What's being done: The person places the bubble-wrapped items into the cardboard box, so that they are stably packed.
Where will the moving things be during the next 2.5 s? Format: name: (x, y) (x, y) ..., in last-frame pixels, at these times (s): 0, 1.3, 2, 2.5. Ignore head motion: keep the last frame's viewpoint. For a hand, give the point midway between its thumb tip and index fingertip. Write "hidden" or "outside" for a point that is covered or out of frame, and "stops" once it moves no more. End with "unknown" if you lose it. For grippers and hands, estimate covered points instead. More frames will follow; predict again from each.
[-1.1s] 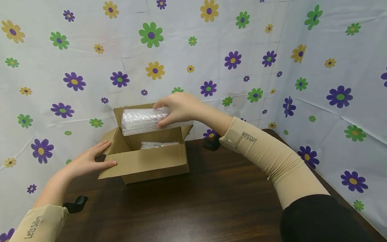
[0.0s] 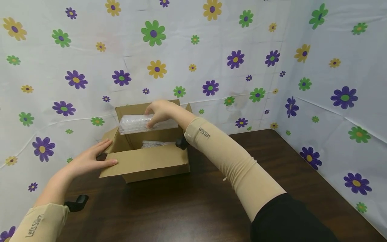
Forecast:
bubble-wrapped cylindrical item: (147, 123) (154, 134) (159, 141) (159, 141)
right hand: (144, 121) (150, 132) (152, 126) (162, 113)

